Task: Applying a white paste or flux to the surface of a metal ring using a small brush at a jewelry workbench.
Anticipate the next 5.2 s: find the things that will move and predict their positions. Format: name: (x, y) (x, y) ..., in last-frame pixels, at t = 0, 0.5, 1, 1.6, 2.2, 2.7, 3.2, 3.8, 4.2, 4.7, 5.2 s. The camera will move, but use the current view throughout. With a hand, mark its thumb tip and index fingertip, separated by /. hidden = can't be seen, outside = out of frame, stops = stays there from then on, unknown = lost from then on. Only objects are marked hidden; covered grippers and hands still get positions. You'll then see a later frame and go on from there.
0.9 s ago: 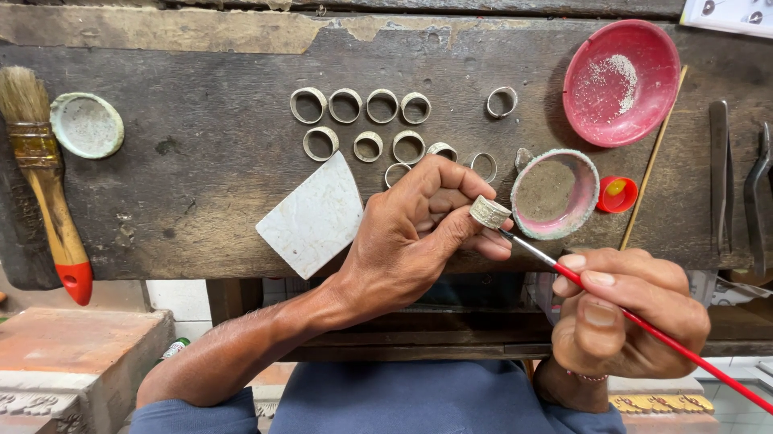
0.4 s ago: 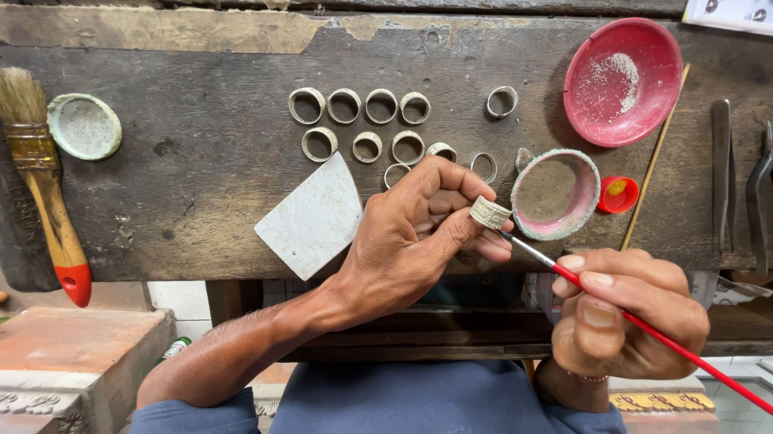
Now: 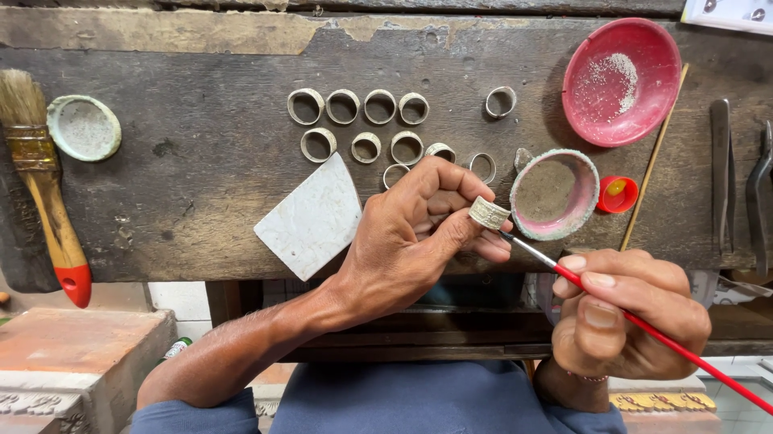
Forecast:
thin red-handled brush: (635, 319) (636, 319) (638, 320) (635, 319) (641, 320) (632, 312) (631, 312) (634, 313) (654, 313) (638, 327) (635, 326)
right hand: (603, 289)/(606, 290) (603, 290)/(609, 288) (604, 293)/(610, 289) (601, 290)/(607, 287) (622, 301)/(620, 294) (605, 302)/(594, 278) (607, 299)/(590, 277) (613, 310)/(606, 281) (636, 307)/(641, 288) (602, 300)/(604, 290) (600, 298)/(600, 289)

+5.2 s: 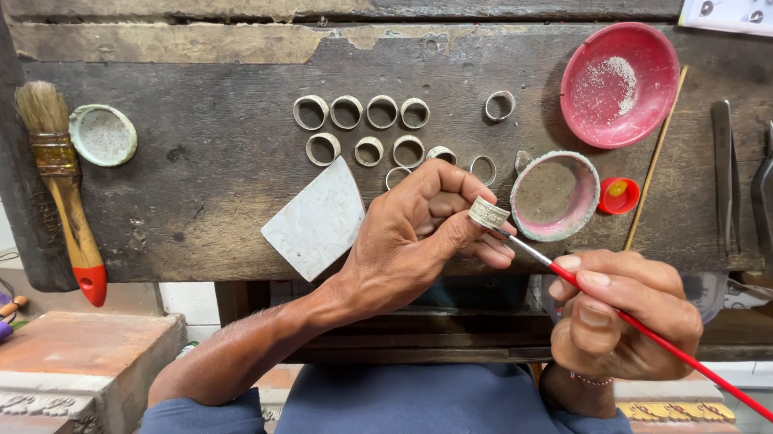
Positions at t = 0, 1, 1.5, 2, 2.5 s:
thin red-handled brush: (634, 324) (632, 322) (633, 320) (637, 320) (645, 277)
right hand: (599, 297)/(599, 288) (595, 297)/(597, 288) (600, 296)/(604, 289) (602, 297)/(609, 289) (623, 264)/(626, 255)

